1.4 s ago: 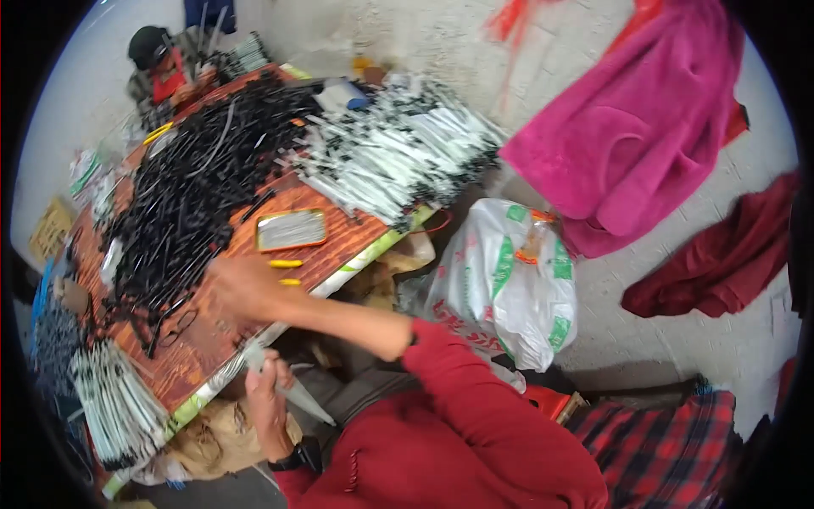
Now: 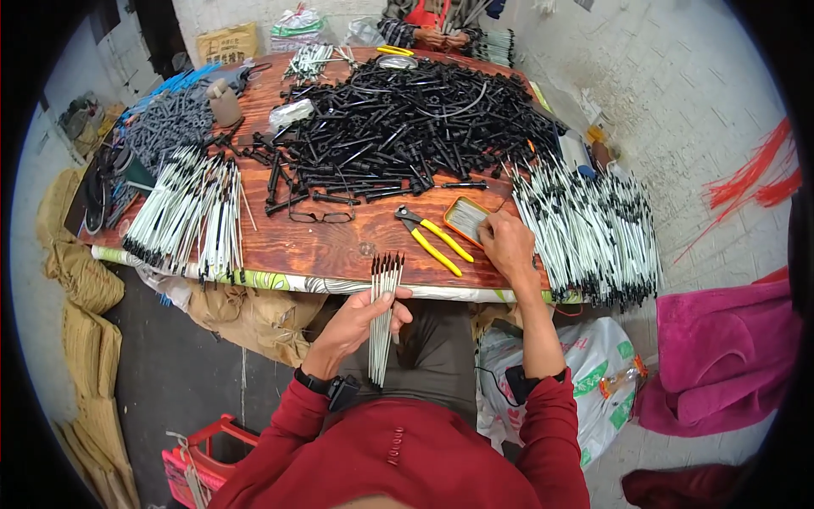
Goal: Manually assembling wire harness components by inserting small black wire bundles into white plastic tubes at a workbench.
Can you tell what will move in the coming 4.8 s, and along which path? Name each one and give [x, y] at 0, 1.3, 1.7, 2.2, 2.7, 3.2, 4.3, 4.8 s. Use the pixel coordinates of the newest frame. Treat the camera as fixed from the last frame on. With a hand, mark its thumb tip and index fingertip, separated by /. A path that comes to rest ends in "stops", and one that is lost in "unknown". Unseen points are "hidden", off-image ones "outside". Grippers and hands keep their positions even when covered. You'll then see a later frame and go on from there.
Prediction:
thin metal wire: hidden [417, 252] [414, 257] [414, 268] [413, 273] [413, 276] [407, 278] [405, 279]
left hand: [388, 295]/[407, 296] [401, 289]/[417, 282] [403, 292]/[419, 285] [405, 299]/[421, 295] [403, 303]/[421, 299] stops
right hand: [485, 230]/[489, 228] [436, 259]/[426, 252] [431, 262]/[422, 257] [430, 270]/[423, 263] [428, 274]/[421, 269] [427, 275]/[419, 268] [424, 278]/[414, 271] [421, 279]/[410, 272]

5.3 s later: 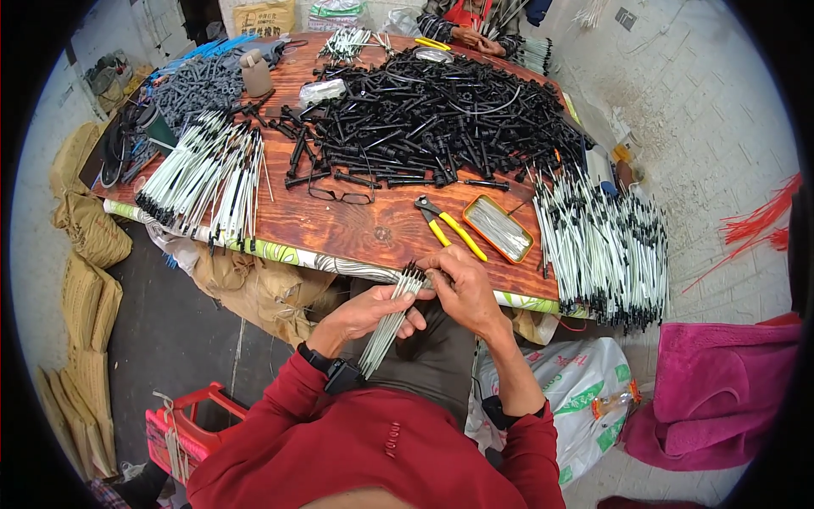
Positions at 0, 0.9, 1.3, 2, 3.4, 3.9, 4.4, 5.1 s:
bundle of white ribs with black tips: [390, 319] [387, 327] [388, 327] [384, 325] [379, 326] [374, 309] stops
thin metal wire: [417, 272] hidden hidden [399, 277] hidden [383, 267] stops
left hand: [411, 295]/[430, 296] [408, 299]/[428, 305] [407, 299]/[426, 305] [403, 298]/[420, 302] [392, 297]/[401, 307] [380, 282]/[390, 294] stops
right hand: [434, 273]/[429, 265] [423, 279]/[423, 274] [420, 277]/[416, 268] [413, 284]/[410, 270] [391, 283]/[398, 271] [539, 233]/[544, 232] [540, 239]/[550, 241] [543, 223]/[552, 227]

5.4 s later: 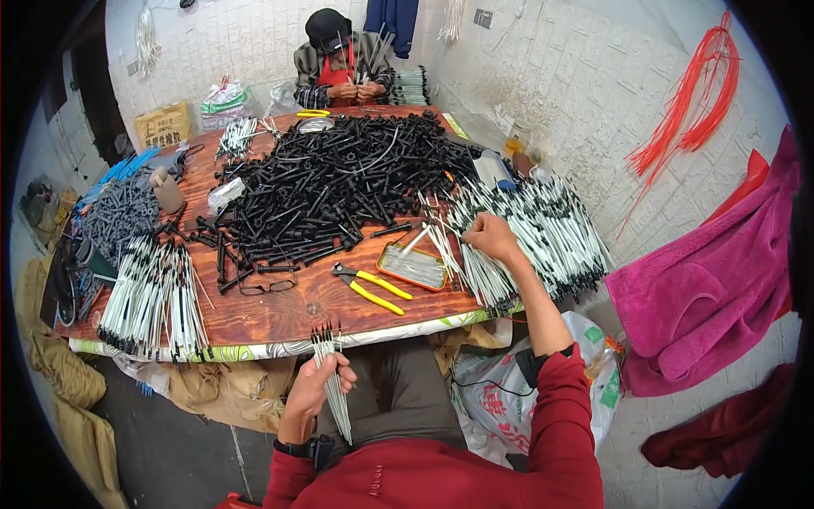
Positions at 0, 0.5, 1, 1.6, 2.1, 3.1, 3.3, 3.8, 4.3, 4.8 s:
bundle of white ribs with black tips: [334, 383] [333, 384] [330, 382] [308, 361] [314, 361] [300, 366] [300, 362] [308, 356] stops
single folding white rib with black joints: [439, 239] [436, 235] [426, 215] [333, 334] [332, 339] [352, 343] [345, 331] [333, 330] [329, 334] [325, 335]
left hand: [329, 357]/[342, 364] [331, 357]/[344, 363] [323, 354]/[336, 360] [277, 326]/[294, 325] [287, 330]/[296, 323] [263, 335]/[280, 331] [265, 333]/[283, 330] [274, 327]/[293, 319] [277, 328]/[293, 317] [285, 331]/[291, 314]
right hand: [461, 233]/[471, 238] [456, 267]/[465, 274] [462, 255]/[456, 263] [406, 357]/[407, 358] [397, 367]/[399, 367] [421, 400]/[420, 398] [414, 397]/[415, 390] [386, 391]/[388, 387] [381, 394]/[385, 391] [380, 396]/[384, 393]

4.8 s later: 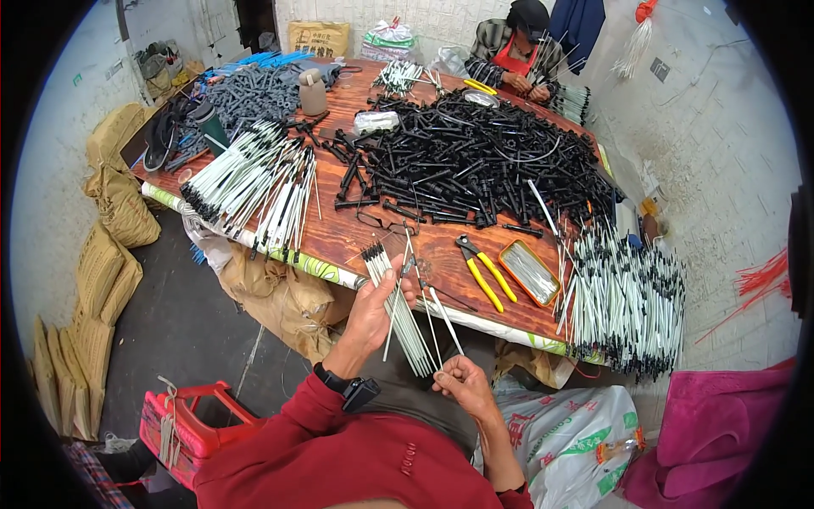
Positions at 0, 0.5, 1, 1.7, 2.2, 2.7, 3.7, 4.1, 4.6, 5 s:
bundle of white ribs with black tips: [399, 310] [399, 308] [401, 315] [398, 315] [383, 322] [389, 322] [392, 322] [392, 323] [397, 322] [404, 326]
single folding white rib with black joints: [422, 295] [420, 296] [431, 300] [429, 295] [417, 307] [422, 310] [422, 312] [421, 310] [423, 314] [419, 320]
thin metal wire: hidden [384, 243] [407, 264] [405, 262] hidden hidden hidden hidden hidden hidden
left hand: [389, 273]/[401, 260] [399, 281]/[407, 264] [415, 304]/[423, 290] [409, 306]/[418, 288] [398, 318]/[412, 300] [405, 318]/[420, 302] [409, 319]/[423, 307] [407, 317]/[423, 306] [409, 315]/[420, 302] [410, 315]/[419, 298]
right hand: [437, 375]/[441, 375] [425, 375]/[426, 376] [440, 301]/[448, 296] [429, 279]/[435, 280] [427, 288]/[427, 283] [427, 291]/[425, 285] [430, 292]/[428, 287] [429, 295]/[428, 288] [427, 295]/[430, 287] [421, 298]/[426, 288]

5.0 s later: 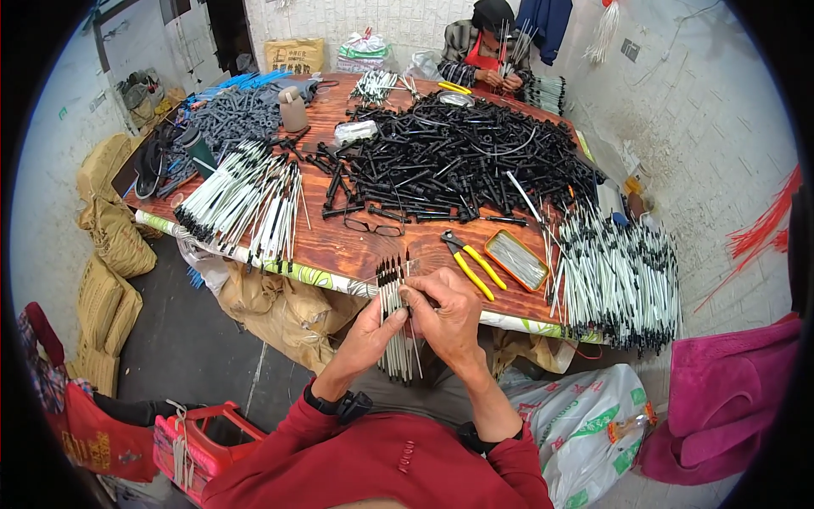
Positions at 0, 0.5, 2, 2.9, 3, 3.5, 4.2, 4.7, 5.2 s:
bundle of white ribs with black tips: [397, 319] [398, 326] [398, 353] [407, 346] [405, 346] [402, 346] [406, 342] [408, 346] [414, 350]
thin metal wire: hidden hidden hidden hidden hidden hidden [406, 334] [407, 340] [415, 351]
left hand: [402, 308]/[409, 292] [394, 313]/[407, 314] [414, 333]/[415, 343] [414, 357]/[417, 365] [413, 357]/[416, 364] [410, 358]/[412, 368] [413, 352]/[415, 357] [416, 353]/[419, 358] [420, 360]/[425, 365]
right hand: [410, 290]/[414, 281] [430, 307]/[428, 284] [385, 361]/[379, 349] [410, 329]/[400, 308] [407, 332]/[397, 313] [401, 333]/[391, 316] [416, 329]/[408, 311] [414, 331]/[404, 311] [429, 339]/[415, 320]

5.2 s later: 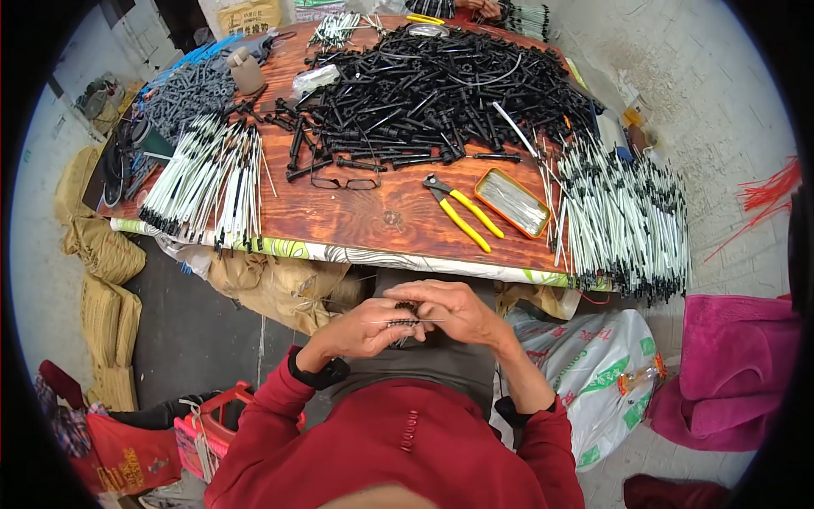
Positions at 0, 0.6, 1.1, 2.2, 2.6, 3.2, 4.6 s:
thin metal wire: [406, 322] [382, 323] [389, 324] [384, 324] [384, 322] [388, 320] [392, 319]
right hand: [419, 309]/[400, 288] [509, 198]/[512, 193] [511, 196]/[516, 193] [431, 312]/[424, 306] [429, 310]/[422, 303] [426, 308]/[423, 302] [423, 306]/[424, 299]

